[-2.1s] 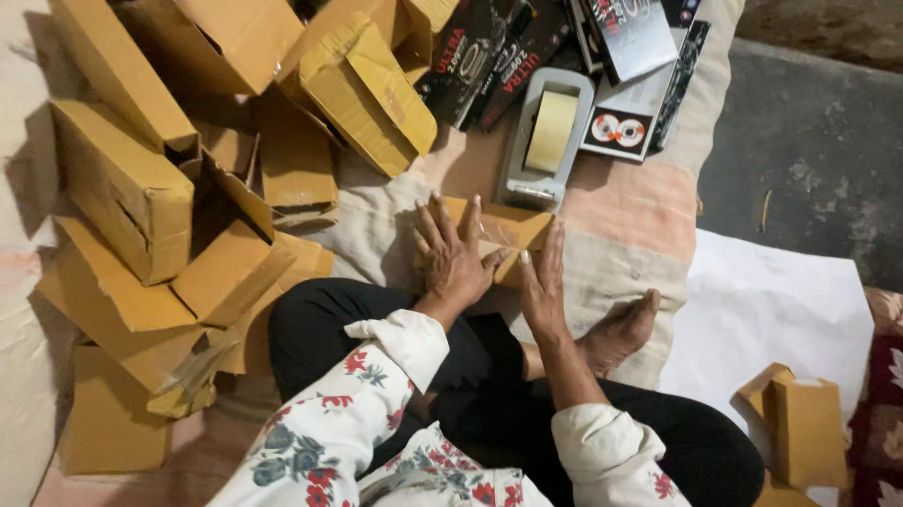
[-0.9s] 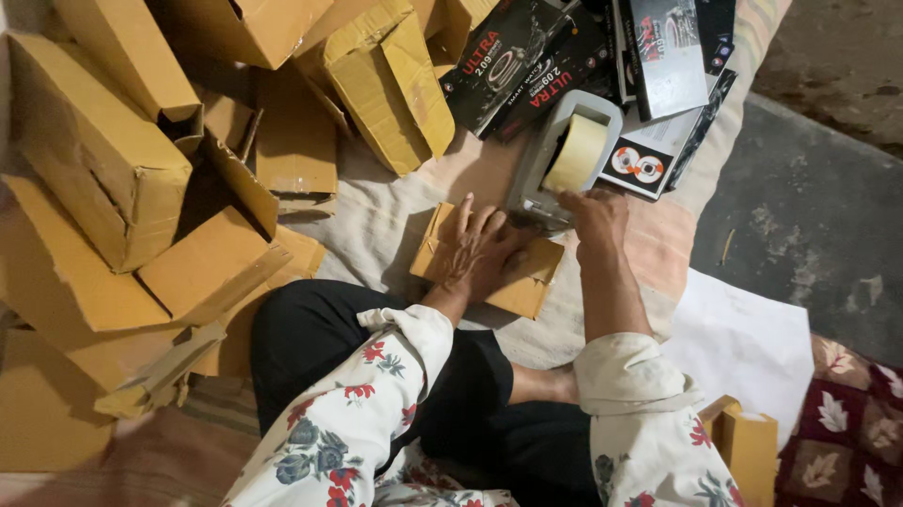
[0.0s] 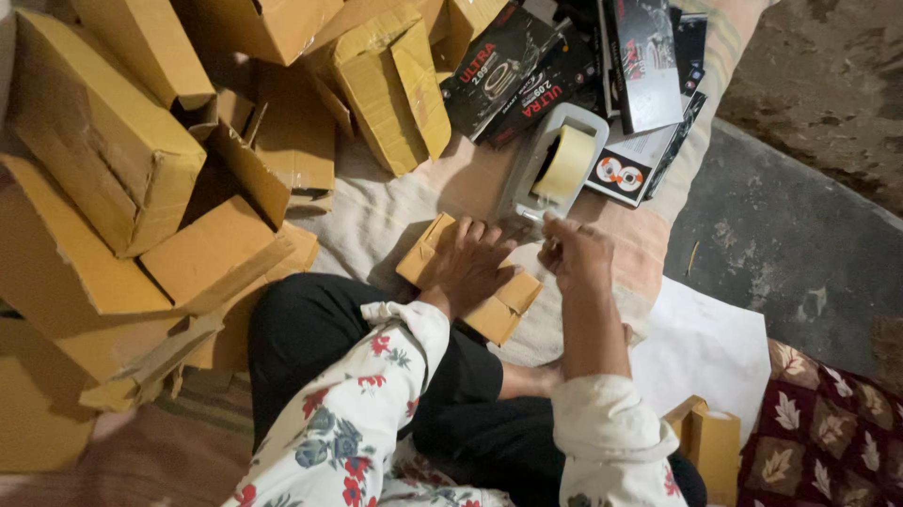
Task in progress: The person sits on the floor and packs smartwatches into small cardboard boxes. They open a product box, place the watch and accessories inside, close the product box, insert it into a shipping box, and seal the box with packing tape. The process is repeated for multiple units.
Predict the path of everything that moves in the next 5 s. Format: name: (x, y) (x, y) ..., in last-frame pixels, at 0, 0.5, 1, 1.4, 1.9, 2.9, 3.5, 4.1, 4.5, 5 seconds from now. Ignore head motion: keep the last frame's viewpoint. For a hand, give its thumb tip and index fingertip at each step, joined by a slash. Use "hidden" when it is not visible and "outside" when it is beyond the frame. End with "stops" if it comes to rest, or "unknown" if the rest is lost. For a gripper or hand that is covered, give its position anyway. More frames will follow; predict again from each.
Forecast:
small taped brown cardboard box: (468, 279) (469, 275) (467, 274) (461, 281) (462, 279) (485, 272) (488, 270) (485, 281) (493, 289) (485, 285)
strip of clear tape: (540, 214) (541, 230) (520, 255) (520, 255) (501, 267) hidden hidden hidden hidden hidden
left hand: (523, 271)/(517, 239) (515, 255)/(512, 241) (528, 239)/(513, 234) (531, 244)/(516, 252) (501, 249)/(490, 251) (444, 243)/(428, 223) (470, 224)/(441, 204) (430, 310)/(506, 266) (443, 308)/(492, 229) (444, 311)/(498, 232)
right hand: (552, 220)/(558, 228) (539, 248)/(542, 251) (528, 256)/(526, 263) (523, 261)/(518, 267) (500, 273)/(517, 263) (437, 301)/(468, 246) (454, 308)/(501, 244) (469, 324)/(521, 265) (478, 348)/(472, 285) (489, 344)/(486, 274)

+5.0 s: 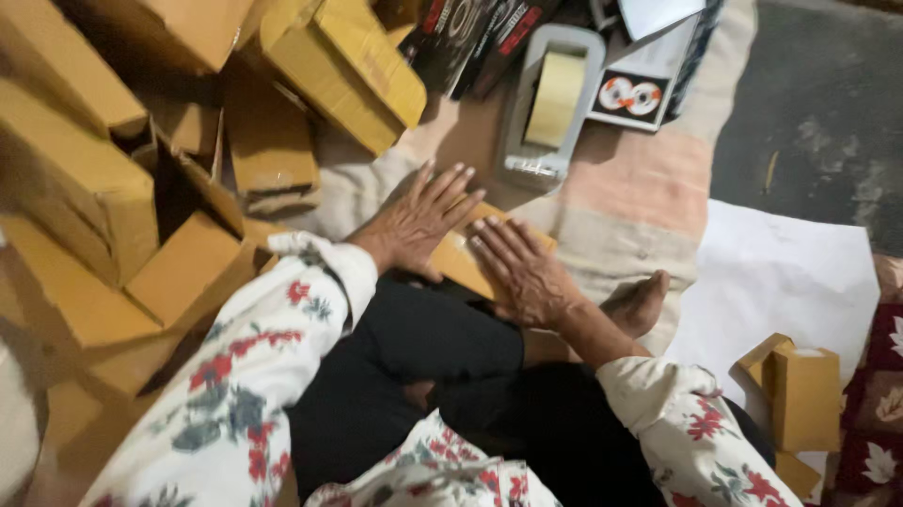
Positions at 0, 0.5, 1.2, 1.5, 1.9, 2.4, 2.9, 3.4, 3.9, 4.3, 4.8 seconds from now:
small taped brown cardboard box: (477, 251) (492, 246) (500, 239) (510, 232) (496, 241) (489, 226) (495, 224) (473, 208) (477, 223) (515, 304) (526, 334)
left hand: (440, 284)/(480, 191) (471, 283)/(494, 184) (489, 246)/(507, 208) (491, 256)/(514, 214) (480, 192)/(446, 185) (441, 155)/(442, 179) (444, 160)/(430, 169) (483, 233)/(449, 242) (497, 262)/(495, 269) (487, 338)/(471, 312) (476, 374)/(476, 325)
right hand: (492, 312)/(474, 239) (477, 274)/(501, 199) (511, 268)/(524, 233) (521, 272)/(528, 230) (526, 216)/(555, 208) (465, 209)/(483, 184) (554, 225)/(577, 206) (526, 239)/(549, 225) (544, 244)/(548, 241) (545, 258)/(529, 251) (572, 262)/(565, 241)

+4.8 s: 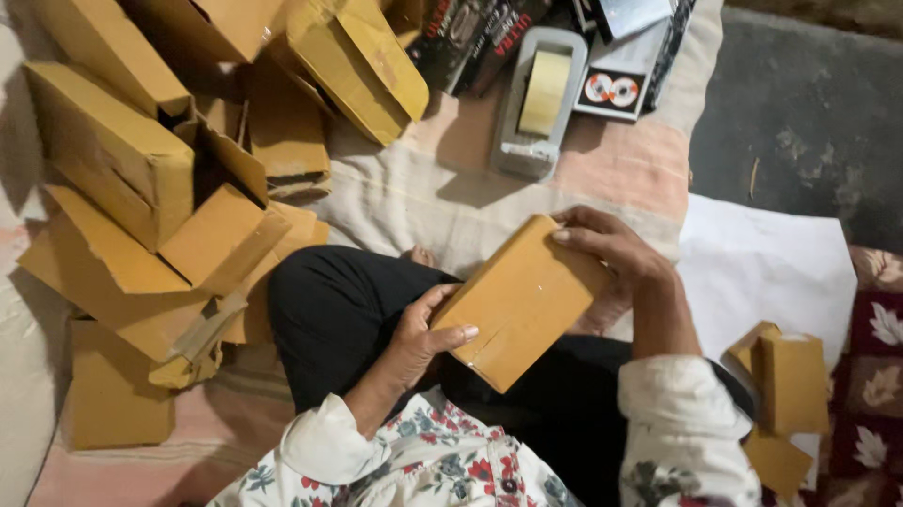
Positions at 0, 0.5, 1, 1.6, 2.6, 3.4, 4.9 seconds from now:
small taped brown cardboard box: (518, 301) (525, 306) (521, 296) (521, 224) (496, 234) (800, 292) hidden
worn yellow cardboard box: (358, 66) (358, 66) (358, 66) (358, 66) (358, 66) (358, 66) (316, 17)
left hand: (472, 332)/(473, 294) (481, 332)/(471, 295) (476, 317)/(468, 285) (474, 261)/(470, 248) (485, 247)/(481, 231) (494, 247)/(500, 243) (435, 96)/(385, 62)
right hand: (559, 235)/(554, 222) (467, 303)/(484, 296) (547, 209)/(560, 206) (494, 276)/(553, 242) (529, 285)/(529, 269) (719, 275)/(725, 258) outside

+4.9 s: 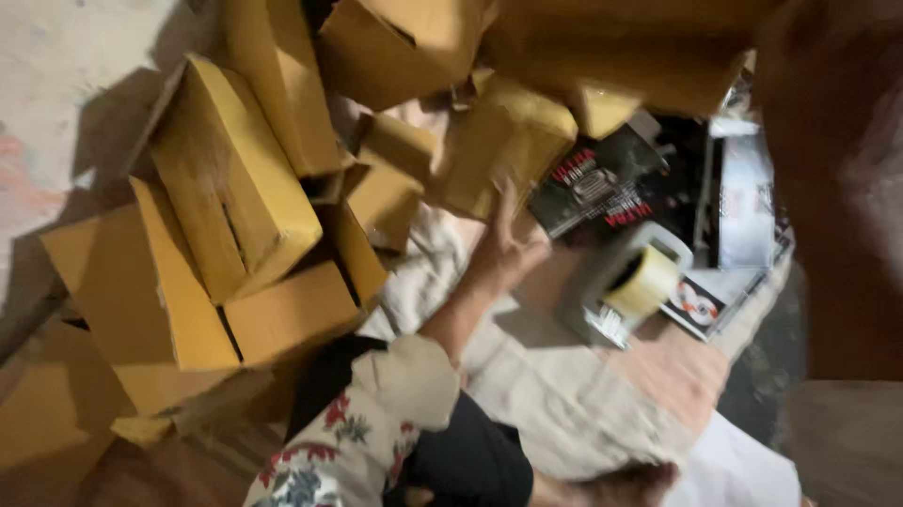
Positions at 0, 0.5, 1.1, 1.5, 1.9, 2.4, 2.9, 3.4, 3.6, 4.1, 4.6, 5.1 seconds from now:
narrow open cardboard box: (621, 49) (609, 364) (569, 429) (591, 437) (588, 440) (616, 417) (684, 406) stops
black smartwatch box lid: (745, 197) (745, 197) (745, 197) (745, 197) (730, 191) outside (738, 402) (551, 365) (548, 364) (530, 341) (522, 322) (531, 348)
white tray with smartwatch and orange strap: hidden hidden hidden hidden hidden outside (749, 410) (557, 369) (554, 367) (545, 351) (539, 329) (552, 359)
worn yellow cardboard box: (501, 148) (524, 156) stops
left hand: (550, 243)/(506, 177) (494, 210)/(524, 221) (568, 328)/(545, 297) (563, 389)/(558, 317) (536, 373)/(548, 353) (559, 362)/(564, 345) (587, 371)/(561, 375) (547, 348)/(545, 343) (542, 348)/(544, 334) (536, 328)/(533, 308) (545, 331)/(534, 307) (564, 350)/(540, 299)
right hand: (763, 99)/(763, 112) outside (677, 468)/(669, 454) (732, 326)/(770, 313) (703, 261)/(776, 216) outside/(875, 378) outside/(707, 419) (597, 399)/(578, 384) (588, 393)/(567, 382) (557, 386)/(582, 364) (513, 356)/(542, 317) (547, 384)/(540, 325)

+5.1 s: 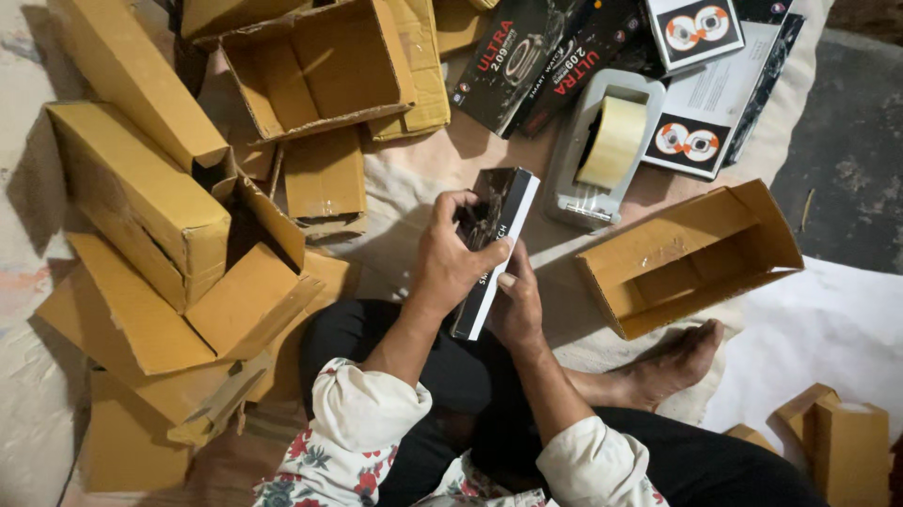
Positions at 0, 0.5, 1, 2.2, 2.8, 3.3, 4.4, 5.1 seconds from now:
black smartwatch box lid: (491, 251) (486, 243) (478, 242) (428, 227) (446, 229) (448, 228) (457, 230) (468, 235)
white tray with smartwatch and orange strap: (504, 253) (500, 249) (509, 254) (534, 217) (602, 262) (590, 269) (617, 254) (601, 261)
left hand: (506, 240)/(472, 200) (502, 235)/(466, 180) (501, 231)/(462, 180) (441, 208)/(417, 181) (476, 225)/(438, 175) (476, 222)/(439, 174) (482, 223)/(442, 174) (472, 207)/(493, 188)
right hand: (502, 278)/(492, 226) (505, 256)/(488, 225) (524, 250)/(490, 234) (542, 255)/(540, 234) (597, 303)/(598, 278) (578, 310)/(585, 294) (587, 292)/(598, 277) (583, 300)/(594, 279)

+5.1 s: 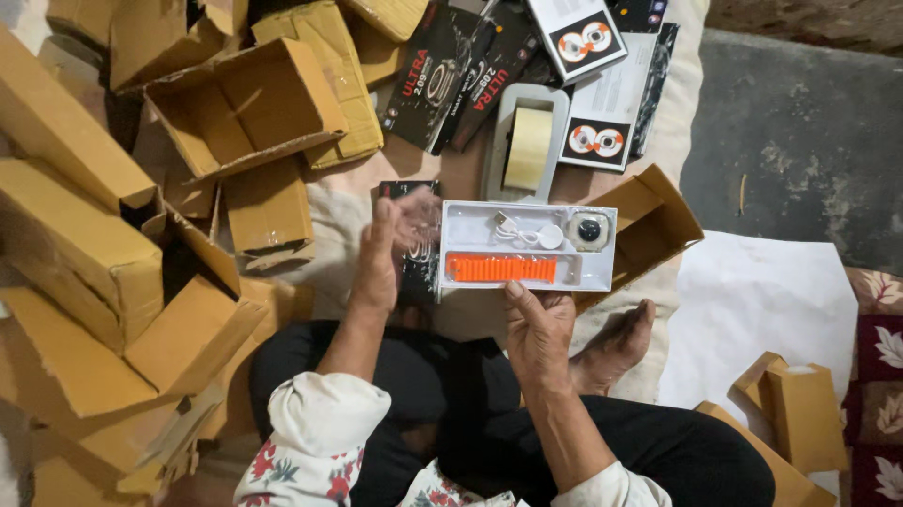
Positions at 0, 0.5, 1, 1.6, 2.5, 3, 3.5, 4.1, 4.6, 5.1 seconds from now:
white tray with smartwatch and orange strap: (528, 246) (519, 239) (512, 239) (494, 234) (499, 238) (507, 245) (512, 243) (515, 249) (514, 251) (509, 242)
left hand: (398, 207)/(423, 191) (428, 219)/(464, 220) (442, 227)/(471, 232) (412, 213)/(448, 214) (417, 213)/(449, 219) (420, 214)/(453, 215) (429, 218)/(461, 223) (428, 223)/(460, 225) (431, 220)/(460, 232) (421, 212)/(466, 223)
right hand: (514, 285)/(524, 264) (526, 296)/(602, 275) (439, 282)/(487, 221) (468, 314)/(511, 253) (450, 305)/(482, 243) (547, 273)/(549, 259) (594, 239)/(585, 235) (591, 238)/(586, 243) (581, 236)/(574, 241) (549, 264)/(594, 207)

